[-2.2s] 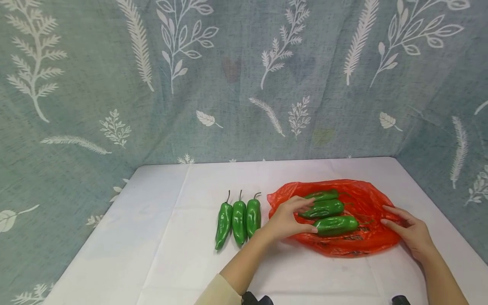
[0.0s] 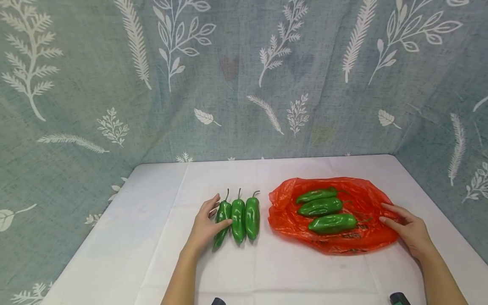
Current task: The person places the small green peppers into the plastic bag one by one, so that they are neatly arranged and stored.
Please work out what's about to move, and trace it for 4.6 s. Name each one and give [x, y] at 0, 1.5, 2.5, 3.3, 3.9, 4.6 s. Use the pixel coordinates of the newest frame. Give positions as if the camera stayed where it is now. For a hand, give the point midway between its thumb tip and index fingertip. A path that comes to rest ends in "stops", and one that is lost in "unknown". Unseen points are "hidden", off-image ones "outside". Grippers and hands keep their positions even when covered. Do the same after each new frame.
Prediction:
green pepper: [223, 223] [214, 205] [239, 187] [278, 179] [309, 185] [321, 193]
left hand: [217, 207] [209, 200] [234, 182] [273, 176] [304, 184] [314, 191]

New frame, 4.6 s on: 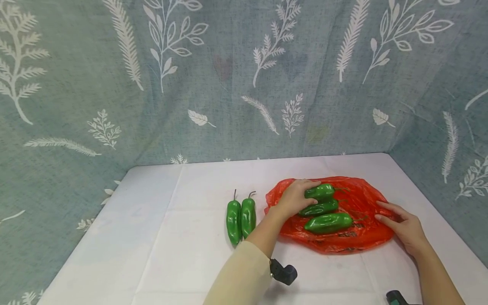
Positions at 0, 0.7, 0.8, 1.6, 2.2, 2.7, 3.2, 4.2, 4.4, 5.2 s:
left hand: [310, 191] [310, 192] [310, 191] [307, 189] [305, 190] [293, 197] [272, 196] [228, 196] [226, 197] [224, 205]

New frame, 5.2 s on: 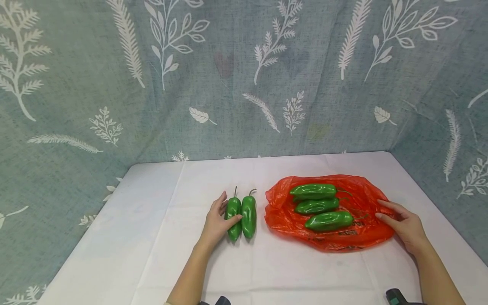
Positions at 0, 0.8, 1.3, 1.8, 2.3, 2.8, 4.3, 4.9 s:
green pepper: [234, 219] [227, 208] [232, 199] [247, 188] [267, 179] [291, 176] [320, 205] [320, 208]
left hand: [224, 203] [220, 202] [226, 195] [243, 184] [263, 176] [286, 174] [313, 203] [314, 203]

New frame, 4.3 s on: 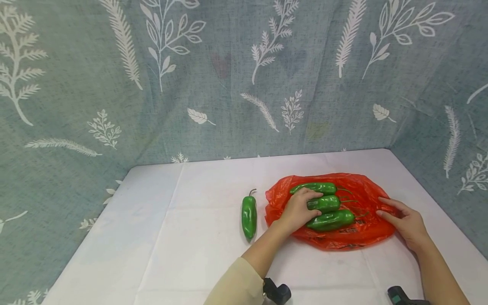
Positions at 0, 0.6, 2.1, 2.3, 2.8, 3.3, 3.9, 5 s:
green pepper: [249, 217] [249, 217] [249, 217] [249, 217] [249, 217] [249, 217] [247, 214] [247, 204]
left hand: [313, 202] [314, 202] [284, 201] [275, 202] [257, 207] [246, 208] [243, 210] [239, 203]

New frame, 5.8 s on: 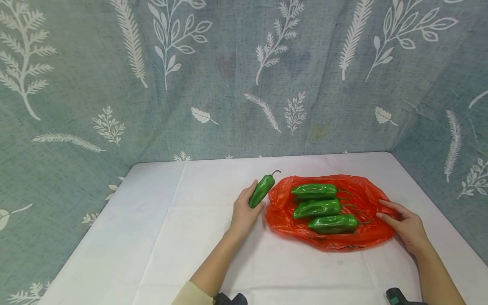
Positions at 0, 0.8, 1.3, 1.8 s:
green pepper: [262, 191] [281, 185] [303, 187] [317, 193]
left hand: [252, 190] [271, 186] [293, 187] [305, 192]

